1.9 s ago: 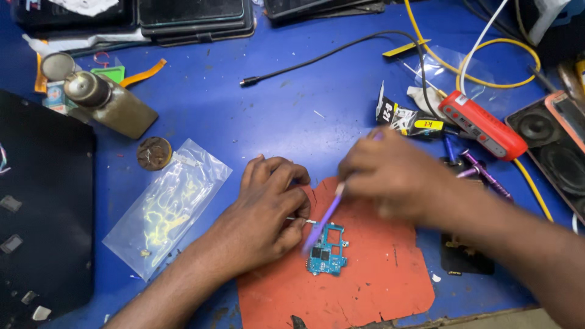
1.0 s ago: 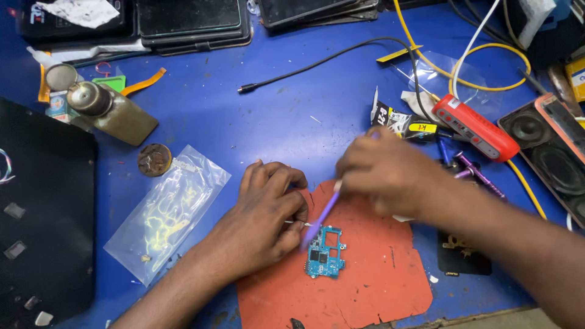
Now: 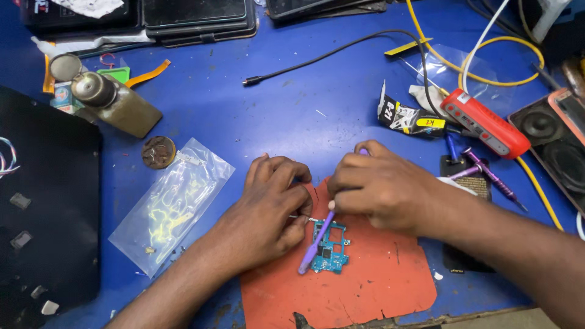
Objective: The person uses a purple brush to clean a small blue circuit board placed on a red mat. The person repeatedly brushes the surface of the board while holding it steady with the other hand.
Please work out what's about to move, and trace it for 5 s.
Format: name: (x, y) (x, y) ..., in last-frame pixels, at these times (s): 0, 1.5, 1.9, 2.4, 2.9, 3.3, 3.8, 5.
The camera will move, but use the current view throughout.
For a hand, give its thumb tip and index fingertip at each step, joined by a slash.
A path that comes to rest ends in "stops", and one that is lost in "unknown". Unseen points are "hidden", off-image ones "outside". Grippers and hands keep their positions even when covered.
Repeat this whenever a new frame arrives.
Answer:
purple brush: (322, 232) (326, 223) (324, 231) (335, 200) (331, 225) (343, 206) (326, 237) (329, 223)
right hand: (367, 200)/(348, 198) (372, 195)/(350, 198) (373, 198)/(349, 200) (373, 179)/(353, 183) (374, 197)/(351, 200) (375, 181)/(353, 186) (378, 207)/(349, 203) (376, 193)/(353, 195)

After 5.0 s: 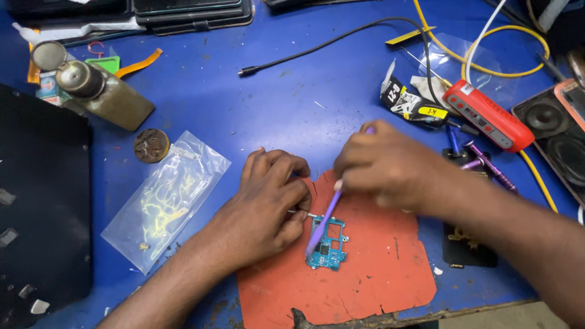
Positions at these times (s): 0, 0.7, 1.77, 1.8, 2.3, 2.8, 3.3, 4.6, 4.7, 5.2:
purple brush: (327, 216) (336, 203) (330, 211) (326, 223) (341, 200) (343, 228) (343, 252) (323, 231) (336, 201) (321, 227)
left hand: (300, 214)/(297, 205) (296, 216)/(296, 207) (297, 218)/(296, 206) (297, 220)/(295, 207) (301, 217)/(296, 206) (300, 224)/(291, 216) (302, 218)/(297, 203) stops
right hand: (374, 185)/(352, 188) (363, 182)/(346, 184) (372, 186)/(352, 186) (376, 192)/(351, 191) (368, 175)/(353, 178) (388, 198)/(360, 200) (378, 211)/(360, 211) (366, 195)/(344, 197) (363, 177)/(346, 181) (367, 189)/(344, 192)

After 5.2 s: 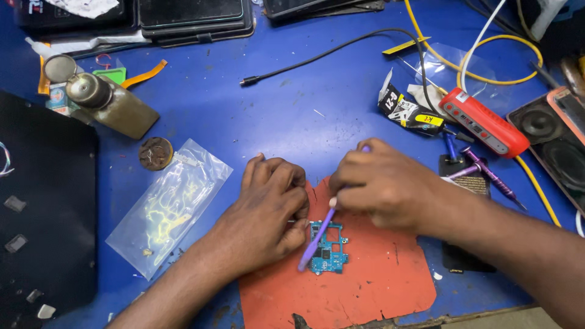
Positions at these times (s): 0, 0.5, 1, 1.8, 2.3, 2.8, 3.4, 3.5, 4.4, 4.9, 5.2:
purple brush: (321, 231) (335, 198) (320, 235) (334, 200) (321, 246) (336, 201) (329, 220) (334, 202) (333, 213) (328, 217) (332, 211)
right hand: (366, 194)/(344, 197) (360, 176)/(358, 179) (359, 200)/(341, 199) (363, 180)/(347, 185) (369, 208)/(346, 207) (367, 177)/(352, 183) (371, 193)/(349, 195) (363, 180)/(351, 184) (368, 190)/(347, 192) (374, 190)/(351, 192) (368, 191)/(347, 190)

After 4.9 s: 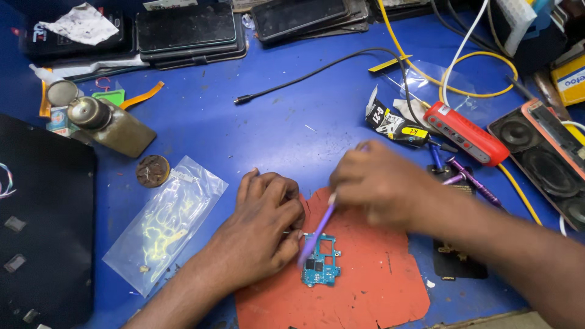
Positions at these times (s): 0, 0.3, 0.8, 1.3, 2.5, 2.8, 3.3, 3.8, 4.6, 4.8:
purple brush: (321, 227) (324, 220) (319, 240) (325, 217) (323, 229) (318, 239) (324, 218) (316, 239) (327, 212) (316, 241)
right hand: (364, 199)/(342, 201) (358, 200)/(338, 200) (361, 206)/(340, 209) (357, 195)/(340, 198) (357, 206)/(339, 207) (362, 207)/(340, 210) (356, 198)/(341, 198) (360, 204)/(341, 207) (351, 192)/(349, 193) (361, 209)/(341, 211)

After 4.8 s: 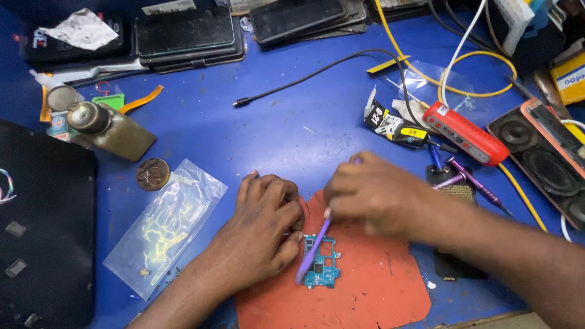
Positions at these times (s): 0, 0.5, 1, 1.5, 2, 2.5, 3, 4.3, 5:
purple brush: (316, 243) (327, 217) (318, 249) (328, 215) (315, 247) (329, 216) (314, 248) (313, 256) (314, 248)
right hand: (361, 211)/(341, 213) (356, 193)/(344, 197) (358, 212)/(339, 214) (356, 195)/(344, 198) (357, 211)/(338, 212) (347, 200)/(348, 199) (358, 212)/(338, 211) (355, 218)/(335, 219) (360, 212)/(336, 213)

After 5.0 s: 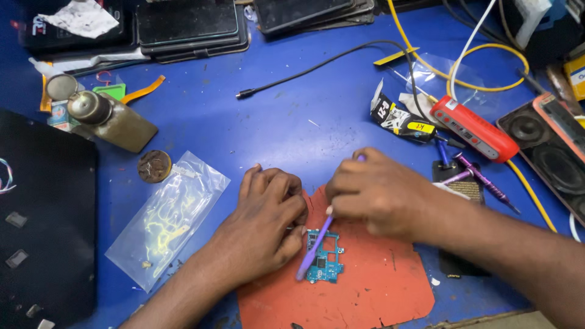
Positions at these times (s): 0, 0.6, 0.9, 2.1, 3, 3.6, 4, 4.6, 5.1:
purple brush: (318, 240) (322, 232) (334, 210) (326, 227) (322, 246) (322, 251) (323, 248) (319, 247) (329, 219)
right hand: (365, 204)/(341, 205) (361, 208)/(339, 208) (373, 178)/(357, 179) (324, 204)/(337, 187) (331, 215)/(343, 196) (330, 215)/(340, 200) (333, 211)/(339, 200) (334, 213)/(341, 199) (328, 202)/(340, 189)

